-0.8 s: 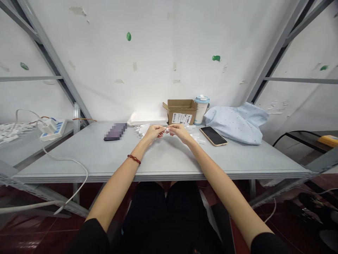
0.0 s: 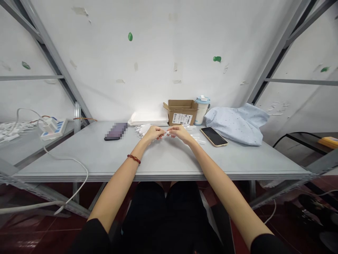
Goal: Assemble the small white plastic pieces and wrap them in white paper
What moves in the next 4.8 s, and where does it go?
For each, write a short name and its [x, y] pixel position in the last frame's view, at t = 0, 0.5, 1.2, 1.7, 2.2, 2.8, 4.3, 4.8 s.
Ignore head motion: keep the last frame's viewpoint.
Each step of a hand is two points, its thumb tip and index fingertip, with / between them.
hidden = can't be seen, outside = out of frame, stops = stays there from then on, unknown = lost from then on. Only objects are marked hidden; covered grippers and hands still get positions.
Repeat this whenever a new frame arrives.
small white plastic piece: [167, 133] [146, 115] hidden hidden hidden hidden hidden hidden
left hand: [167, 132]/[165, 134] [140, 119]/[140, 120] [139, 123]/[139, 123] [139, 121]/[139, 121] [139, 122]/[140, 121] [139, 121]/[140, 121] [161, 125]/[161, 127] [161, 126]/[162, 128]
right hand: [169, 132]/[167, 133] [182, 128]/[179, 129] [190, 132]/[188, 130] [190, 132]/[188, 131] [190, 133]/[187, 132] [189, 131]/[186, 131] [192, 134]/[189, 134] [195, 136]/[191, 135]

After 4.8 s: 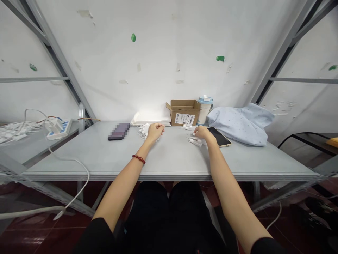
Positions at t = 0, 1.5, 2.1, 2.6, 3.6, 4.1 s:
small white plastic piece: [194, 133] [173, 129] [172, 131] stops
left hand: [164, 126]/[165, 128] [169, 128]/[168, 128] [170, 129]/[168, 130] [171, 132]/[168, 133] [169, 127]/[169, 131] [172, 131]/[168, 134]
right hand: [198, 136]/[194, 135] [172, 128]/[172, 130] [172, 129]/[172, 133] stops

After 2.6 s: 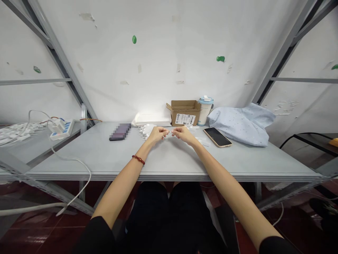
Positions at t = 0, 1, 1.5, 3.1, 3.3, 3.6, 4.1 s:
small white plastic piece: hidden hidden hidden hidden hidden [182, 129] [173, 129]
right hand: [172, 131]/[172, 135] [172, 129]/[172, 133] [171, 130]/[172, 135] [189, 133]/[185, 129] [190, 134]/[185, 130] [185, 131]/[181, 126] [176, 129]/[172, 127]

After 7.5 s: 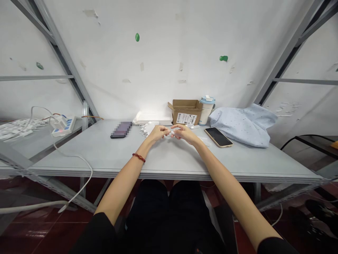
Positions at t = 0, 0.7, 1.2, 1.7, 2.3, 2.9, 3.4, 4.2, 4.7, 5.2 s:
left hand: [172, 131]/[169, 134] [171, 129]/[169, 132] [167, 124]/[166, 129] [168, 125]/[165, 128] [167, 124]/[165, 128] [166, 124]/[165, 128] [167, 126]/[166, 129] [145, 122]/[145, 123] [147, 125]/[145, 128] [150, 125]/[149, 128]
right hand: [173, 132]/[171, 129] [172, 130]/[172, 130] [172, 127]/[173, 129] [172, 127]/[173, 129] [171, 126]/[172, 129] [170, 127]/[171, 130] [172, 127]/[174, 132] [187, 125]/[186, 125] [192, 128]/[192, 124] [194, 129]/[190, 125]

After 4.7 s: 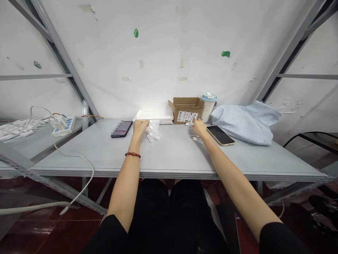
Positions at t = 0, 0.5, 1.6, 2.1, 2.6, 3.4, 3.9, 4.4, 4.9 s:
left hand: [148, 123]/[145, 126] [150, 123]/[149, 127] [162, 123]/[164, 125] [167, 123]/[169, 126] [171, 125]/[170, 126] [172, 125]/[170, 126] [172, 126]/[171, 129] stops
right hand: [193, 126]/[193, 122] [195, 127]/[191, 123] [180, 128]/[177, 127] [176, 127]/[176, 127] [173, 129]/[174, 129] [173, 129]/[172, 130] [174, 130]/[172, 131] [173, 130]/[174, 126] [173, 130]/[174, 127]

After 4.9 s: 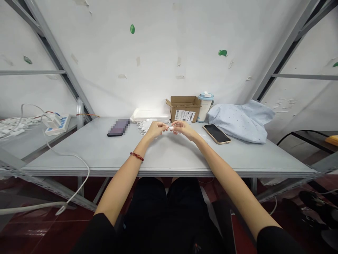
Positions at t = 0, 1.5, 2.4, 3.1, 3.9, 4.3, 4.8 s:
small white plastic piece: [171, 128] [163, 131] hidden hidden hidden hidden hidden
left hand: [169, 126]/[168, 129] [152, 120]/[155, 122] [165, 125]/[168, 124] [168, 123]/[168, 126] stops
right hand: [171, 129]/[172, 126] [190, 127]/[186, 126] [175, 124]/[174, 126] stops

